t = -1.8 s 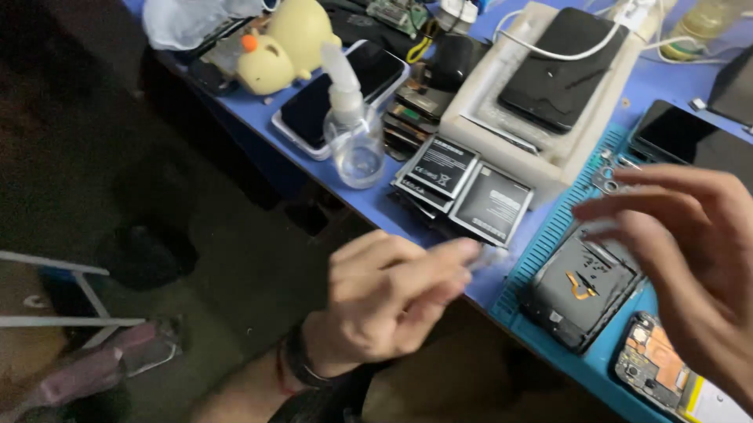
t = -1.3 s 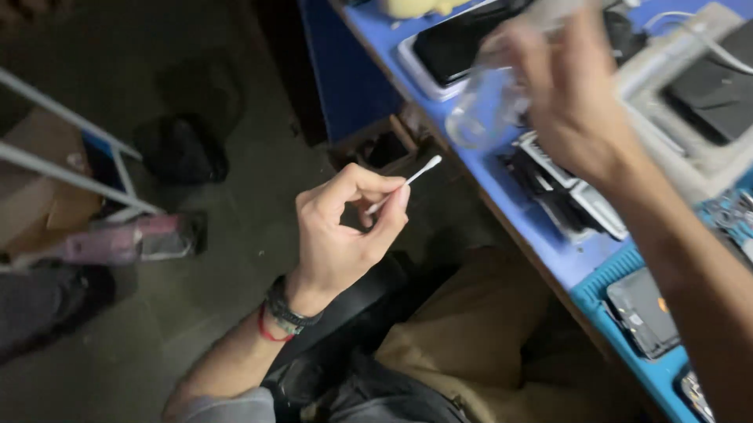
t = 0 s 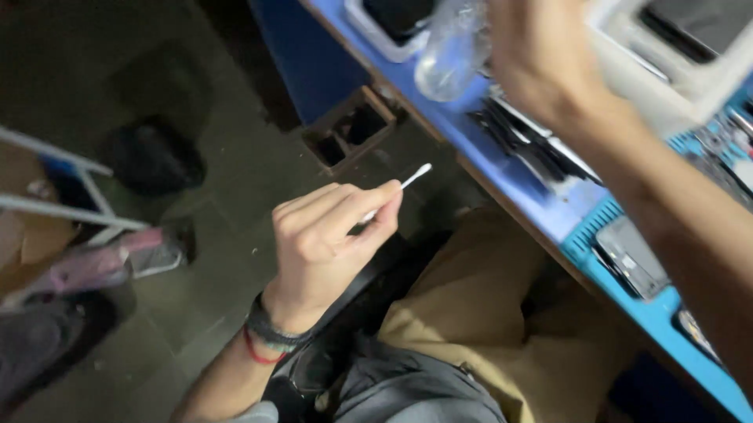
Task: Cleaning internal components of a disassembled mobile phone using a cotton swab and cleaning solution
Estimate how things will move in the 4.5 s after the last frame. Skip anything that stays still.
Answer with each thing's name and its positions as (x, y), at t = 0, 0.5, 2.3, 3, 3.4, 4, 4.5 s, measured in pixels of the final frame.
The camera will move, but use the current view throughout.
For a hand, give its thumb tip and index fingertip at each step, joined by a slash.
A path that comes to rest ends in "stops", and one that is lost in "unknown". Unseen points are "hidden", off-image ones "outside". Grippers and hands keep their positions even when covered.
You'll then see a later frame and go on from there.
white cotton swab: (398, 189) (558, 254) (714, 396) (700, 337) (695, 336) (694, 339) (705, 343)
clear spray bottle: (456, 41) (588, 82) hidden hidden hidden hidden hidden
left hand: (392, 184)/(395, 201) (548, 253)/(541, 255) (730, 306)/(752, 296) (734, 293)/(741, 288) (736, 290)/(736, 288) (739, 290)/(731, 291) outside/(740, 296)
right hand: outside/(511, 7) (621, 248)/(633, 210) outside/(726, 398) (733, 377)/(733, 353) (721, 362)/(723, 341) (721, 364)/(724, 343) (742, 370)/outside

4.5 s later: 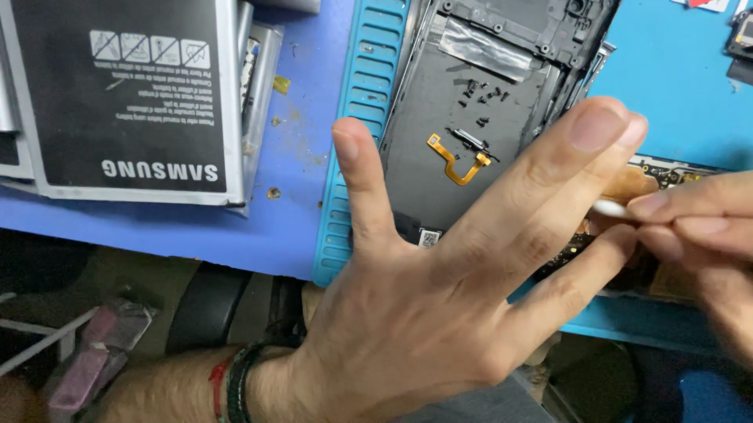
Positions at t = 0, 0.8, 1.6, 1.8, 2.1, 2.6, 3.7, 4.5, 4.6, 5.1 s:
white cotton swab: (620, 211) (644, 191) (626, 199) (625, 197) (650, 174) (637, 180) (655, 179) (653, 186) (636, 178) (649, 186)
left hand: (645, 212)/(626, 203) (608, 242)/(628, 221) (621, 239)/(626, 219) (621, 247)/(637, 219) (612, 237)/(642, 224) (597, 244)/(647, 225) (603, 258)/(664, 224) (615, 274)/(665, 226) (621, 277)/(658, 228) (610, 273)/(662, 233)
right hand: (678, 232)/(690, 217) (693, 222)/(698, 206) (663, 231)/(690, 207) (661, 226)/(679, 199) (693, 204)/(721, 196) (669, 202)/(680, 184) (692, 210)/(720, 198) (681, 209)/(686, 187) (673, 191)/(669, 201) (679, 219)/(684, 192)

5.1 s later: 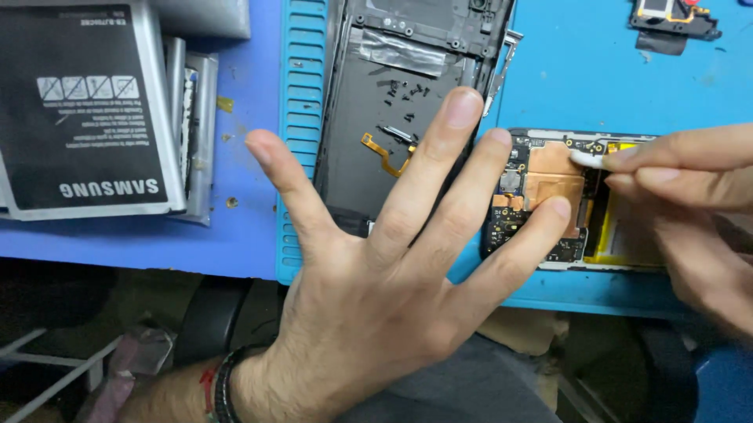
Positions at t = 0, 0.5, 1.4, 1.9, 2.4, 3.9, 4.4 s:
white cotton swab: (595, 162) (599, 201) (593, 218) (597, 219) (598, 217) (606, 217) (597, 235)
left hand: (522, 243)/(562, 201) (551, 235)/(559, 200) (549, 230)/(562, 194) (545, 227)/(559, 199) (546, 231)/(560, 200) (542, 224)/(567, 199) (545, 223)/(567, 203)
right hand: (627, 191)/(628, 164) (632, 230)/(631, 198) (644, 263)/(625, 209) (642, 256)/(630, 209) (632, 231)/(618, 209) (645, 222)/(630, 212) (637, 240)/(636, 226)

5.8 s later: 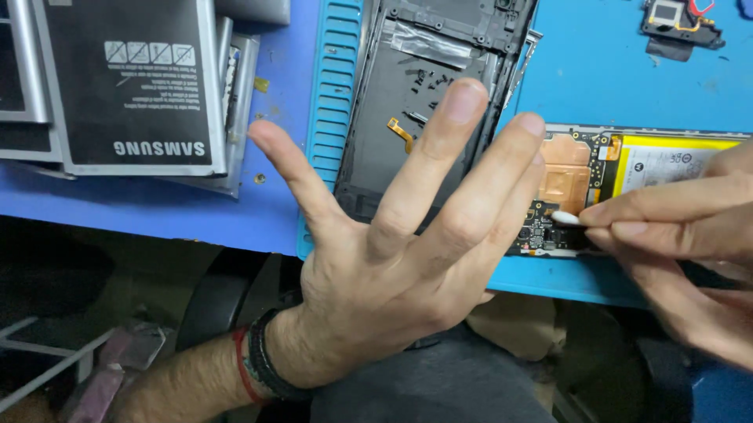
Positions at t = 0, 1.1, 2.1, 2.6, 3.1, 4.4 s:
white cotton swab: (575, 221) (565, 194) (564, 191) (562, 188) (579, 191) (574, 201)
left hand: (552, 152)/(535, 134) (542, 195)/(549, 140) (543, 171)/(536, 154) (544, 170)/(537, 153) (556, 160)/(526, 167) (515, 192)/(521, 148)
right hand: (599, 219)/(594, 212) (589, 194)/(587, 170) (581, 191)/(585, 173) (582, 185)/(580, 176) (617, 235)/(625, 172) (590, 241)/(576, 196)

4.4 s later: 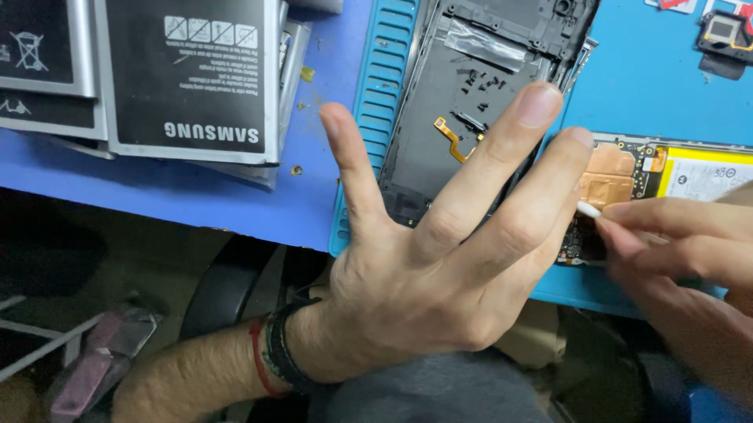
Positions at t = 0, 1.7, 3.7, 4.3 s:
white cotton swab: (595, 213) (724, 196) (745, 260) outside
left hand: (574, 202)/(574, 158) (581, 201)/(584, 211) outside (672, 339)/(665, 297)
right hand: (608, 253)/(598, 208) (734, 196)/(709, 201) outside outside

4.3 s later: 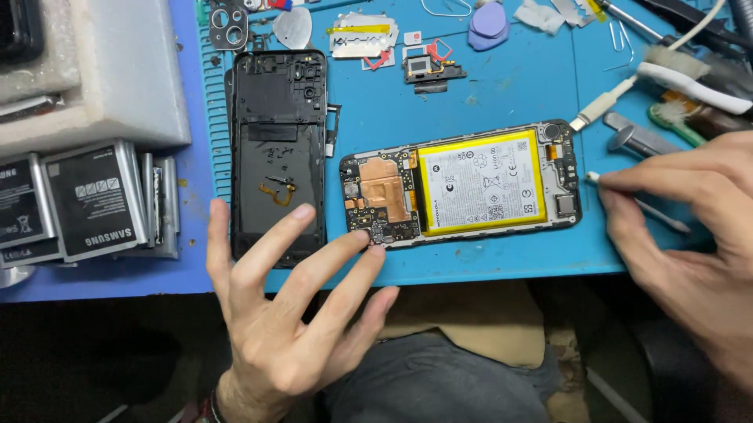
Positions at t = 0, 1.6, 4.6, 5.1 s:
white cotton swab: (641, 204) (624, 195) hidden hidden
small black speaker module: (432, 72) (432, 72) (399, 223) (402, 230)
left hand: (392, 283)/(380, 256) (202, 272)/(205, 267) (373, 234)/(370, 234) (379, 237)/(361, 245)
right hand: (608, 185)/(616, 168) (586, 191)/(590, 139) unknown

